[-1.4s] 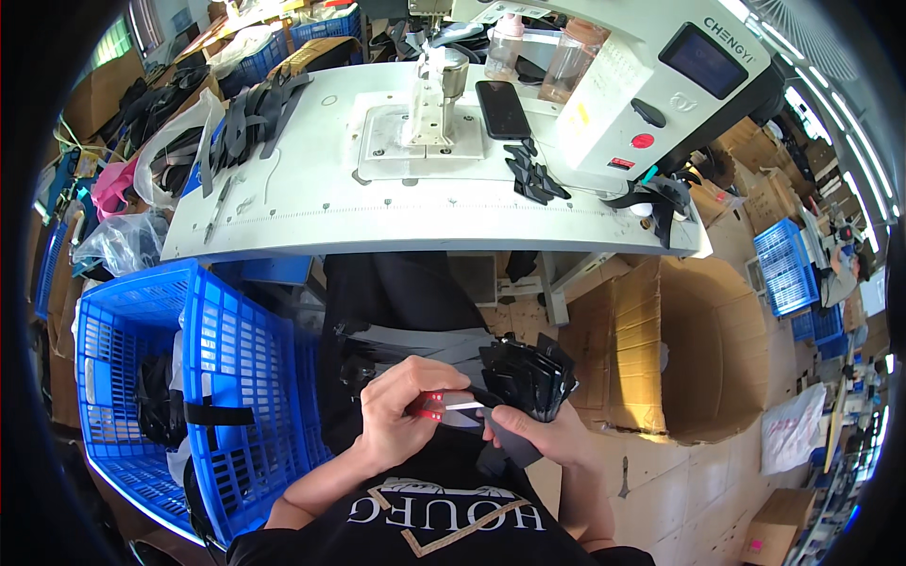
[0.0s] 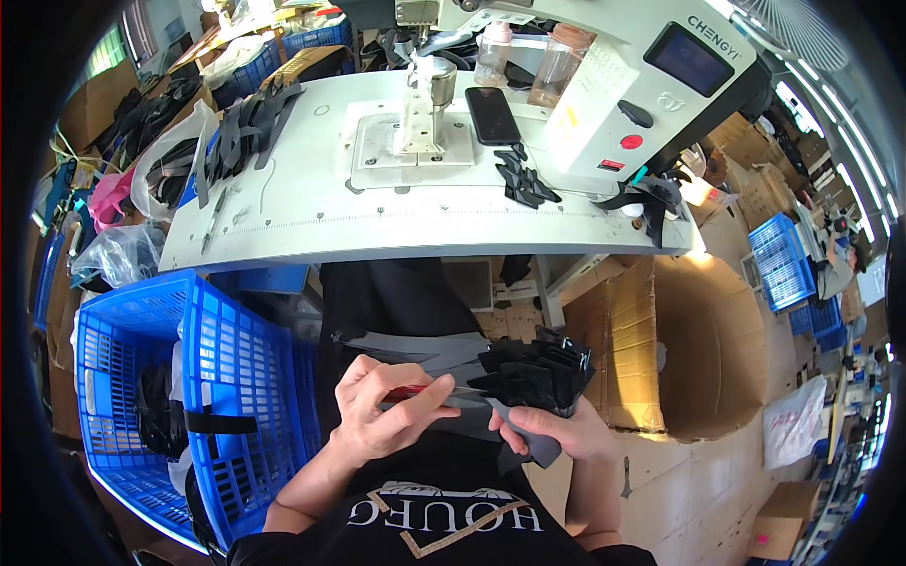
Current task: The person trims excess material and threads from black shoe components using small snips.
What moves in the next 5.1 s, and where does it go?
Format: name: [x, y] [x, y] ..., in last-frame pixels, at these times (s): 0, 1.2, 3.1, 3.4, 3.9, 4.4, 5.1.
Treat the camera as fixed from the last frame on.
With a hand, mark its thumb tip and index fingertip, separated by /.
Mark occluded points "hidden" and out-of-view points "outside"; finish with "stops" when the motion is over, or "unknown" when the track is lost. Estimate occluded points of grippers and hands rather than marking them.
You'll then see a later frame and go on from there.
red-handled thread snips: [422, 392] [376, 404] [371, 410] [356, 398] [439, 443] [455, 451] [403, 380]
bundle of gray straps with black tips: [535, 392] [563, 369] [562, 365] [567, 373] [510, 400] [559, 394] [511, 394]
left hand: [458, 412]/[455, 384] [401, 415]/[378, 386] [392, 405]/[376, 407] [376, 399]/[355, 386] [462, 460]/[461, 439] [461, 464]/[458, 448] [436, 400]/[412, 358]
right hand: [513, 409]/[500, 421] [542, 387]/[524, 387] [538, 376]/[521, 374] [587, 361]/[537, 352] [509, 380]/[490, 387] [560, 385]/[542, 368] [477, 410]/[474, 396]

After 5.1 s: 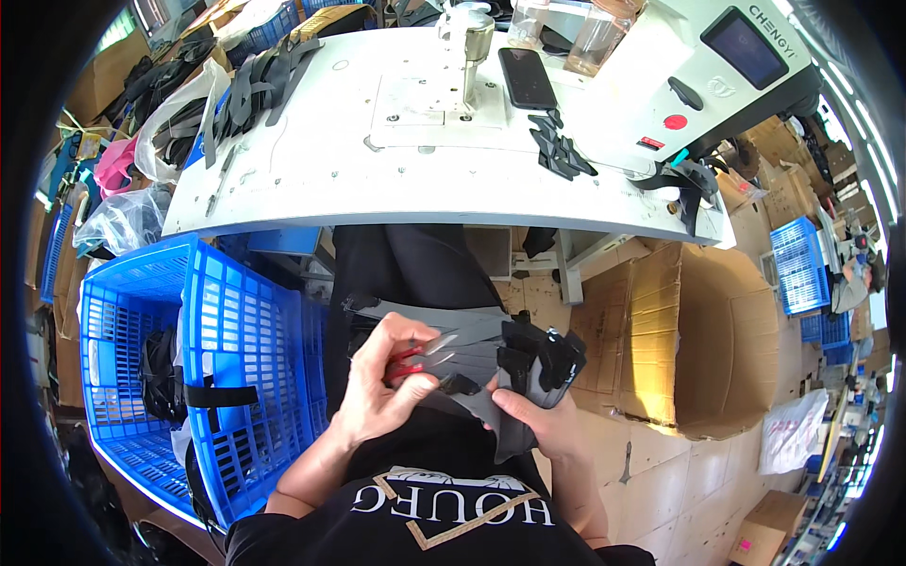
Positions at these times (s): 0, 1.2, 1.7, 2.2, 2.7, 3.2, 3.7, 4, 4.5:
red-handled thread snips: [419, 359] [429, 371] [440, 372] [442, 377] [457, 378] [459, 394] [463, 389] [396, 386] [373, 365]
bundle of gray straps with black tips: [532, 379] [539, 379] [528, 387] [522, 389] [531, 387] [524, 385] [534, 380] [590, 349] [570, 356]
gray strap with black tip: hidden hidden hidden hidden hidden hidden [500, 417] [483, 404] [461, 407]
left hand: [453, 383]/[430, 335] [440, 380]/[439, 351] [464, 391]/[472, 369] [462, 393]/[468, 375] [489, 415]/[488, 329] [463, 392]/[497, 370] [467, 386]/[474, 372] [416, 389]/[402, 385] [402, 376]/[380, 350]
right hand: [496, 394]/[492, 378] [498, 410]/[497, 389] [490, 428]/[485, 404] [484, 432]/[482, 408] [491, 410]/[491, 386] [487, 420]/[488, 365] [499, 404]/[511, 357] [563, 348]/[555, 343] [558, 370]/[532, 367]

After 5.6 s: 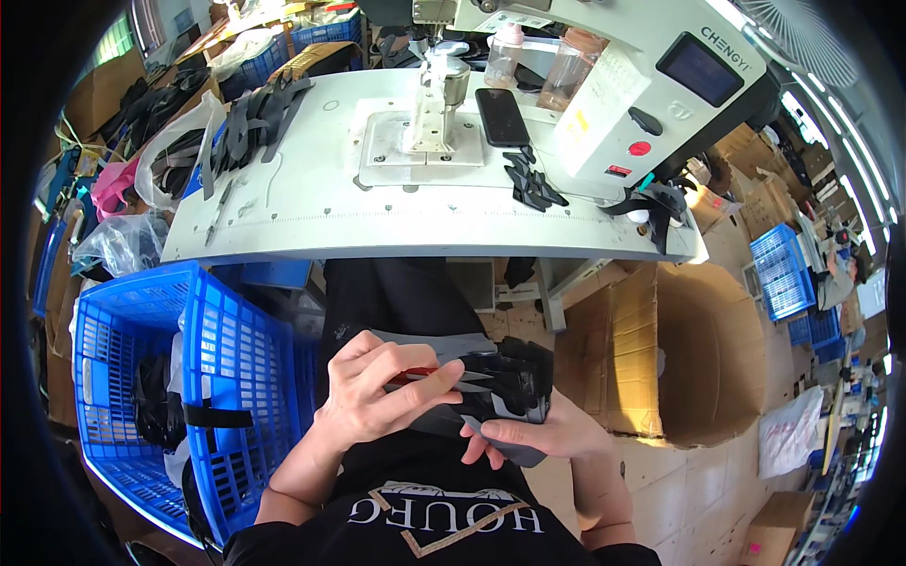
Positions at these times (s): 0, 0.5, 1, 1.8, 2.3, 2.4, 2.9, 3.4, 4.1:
red-handled thread snips: [432, 376] [431, 376] [431, 380] [436, 404] [398, 406] [366, 409] [413, 378] [415, 374] [423, 377]
bundle of gray straps with black tips: [510, 392] [509, 394] [507, 396] [507, 392] [560, 356] [581, 346] [536, 373] [525, 373] [528, 377]
gray strap with black tip: hidden hidden hidden [501, 429] [479, 420] [456, 417] [455, 419] hidden hidden
left hand: [458, 399]/[459, 372] [453, 401]/[458, 371] [450, 405]/[458, 377] [441, 400]/[466, 369] [415, 403]/[405, 406] [382, 407]/[373, 416] [444, 393]/[446, 368] [446, 389]/[451, 363] [455, 398]/[460, 371]
right hand: [485, 427]/[470, 418] [486, 427]/[468, 415] [484, 434]/[467, 421] [481, 422]/[465, 391] [539, 358]/[527, 355] [560, 351]/[545, 350] [517, 395]/[497, 401] [503, 398]/[485, 402] [504, 402]/[485, 405]

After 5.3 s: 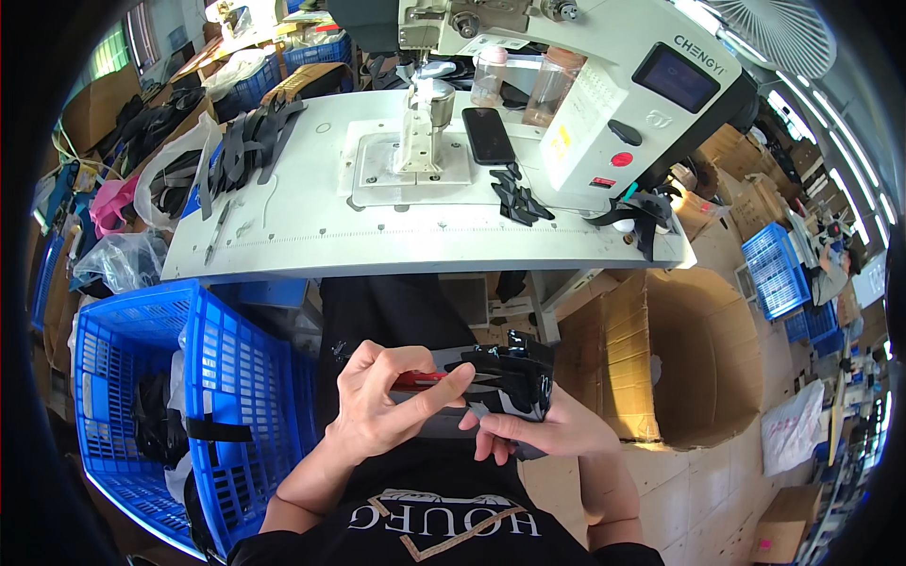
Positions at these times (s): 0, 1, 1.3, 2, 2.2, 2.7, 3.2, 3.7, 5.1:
red-handled thread snips: [432, 379] [430, 386] [448, 408] [400, 421] [360, 427] [399, 396] [406, 398] [397, 376] [408, 380]
bundle of gray straps with black tips: [510, 391] [498, 394] [495, 393] [523, 371] [568, 347] [515, 381] [513, 382] [510, 387] [496, 394]
gray strap with black tip: hidden hidden [500, 422] [472, 420] [452, 429] [440, 425] hidden hidden hidden
left hand: [461, 403]/[470, 371] [454, 413]/[445, 371] [474, 409]/[465, 383] [423, 409]/[411, 418] [374, 421]/[365, 432] [425, 409]/[426, 380] [440, 415]/[439, 385] [434, 393]/[427, 360] [436, 399]/[434, 372]
right hand: [484, 423]/[468, 411] [478, 433]/[464, 426] [471, 427]/[462, 418] [505, 367]/[491, 369] [552, 344]/[536, 350] [496, 397]/[472, 397] [490, 403]/[468, 397] [484, 413]/[462, 410] [470, 427]/[449, 416]

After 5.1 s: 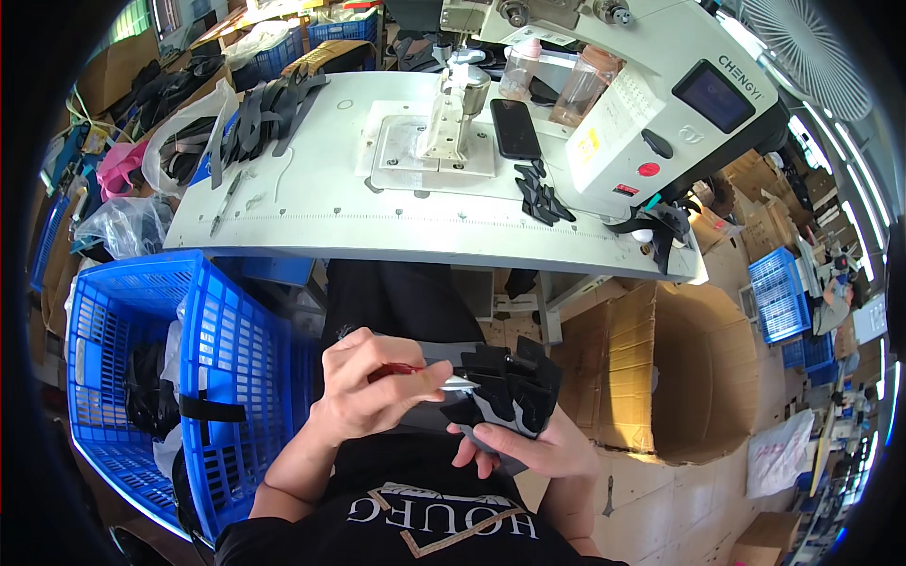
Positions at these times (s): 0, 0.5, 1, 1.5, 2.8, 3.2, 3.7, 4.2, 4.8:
red-handled thread snips: [422, 376] [445, 397] [449, 397] [430, 404] [419, 370] [425, 372] [425, 370] [431, 370] [421, 372]
bundle of gray straps with black tips: [510, 398] [517, 387] [514, 391] [528, 384] stops
gray strap with black tip: hidden hidden [501, 412] [492, 412] [449, 430] hidden hidden hidden hidden
left hand: [448, 397]/[451, 371] [466, 393]/[456, 376] [469, 396]/[476, 364] [451, 393]/[441, 392] [451, 388]/[449, 357] [450, 391]/[455, 362] [451, 387]/[458, 355] [458, 392]/[456, 360] [445, 392]/[449, 364]
right hand: [480, 430]/[458, 416] [482, 413]/[475, 392] [485, 416]/[476, 391] [503, 391]/[497, 385] [514, 381]/[474, 384] [514, 382]/[474, 384] [513, 382]/[474, 386] [507, 391]/[472, 387] unknown

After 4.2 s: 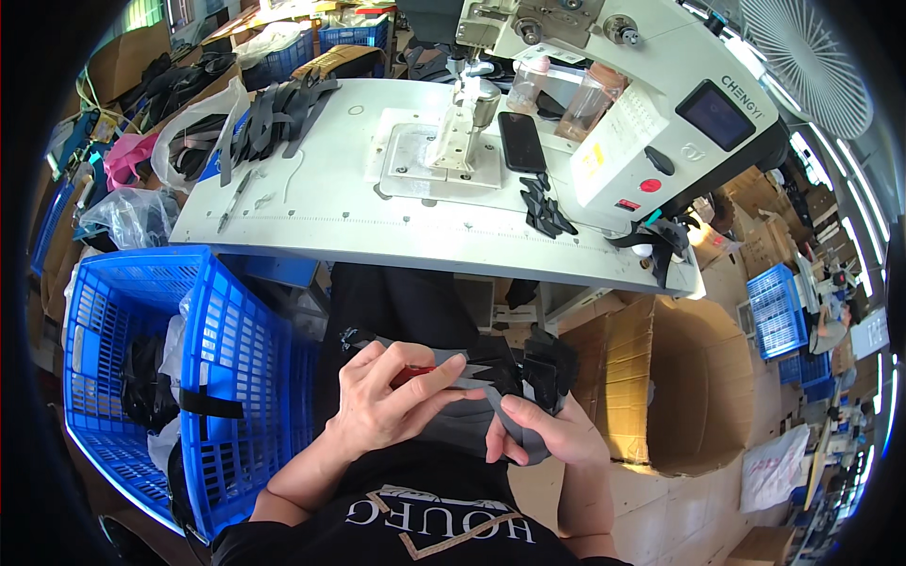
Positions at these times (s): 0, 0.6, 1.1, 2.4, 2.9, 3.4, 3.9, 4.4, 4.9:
red-handled thread snips: [435, 374] [425, 375] [427, 376] [441, 406] [348, 431] [432, 379] [434, 376] [439, 380] [416, 376]
bundle of gray straps with black tips: [529, 385] [529, 383] [529, 382] [536, 382] [556, 368] [515, 386] [515, 385] [513, 387] [523, 384]
gray strap with black tip: [508, 415] [512, 412] [514, 410] [516, 413] [438, 439] stops
left hand: [460, 396]/[460, 364] [448, 396]/[453, 367] [451, 392]/[455, 356] [466, 408]/[453, 398] [357, 432]/[343, 421] [459, 404]/[469, 369] [458, 402]/[471, 366] [462, 399]/[471, 369] [438, 397]/[442, 363]

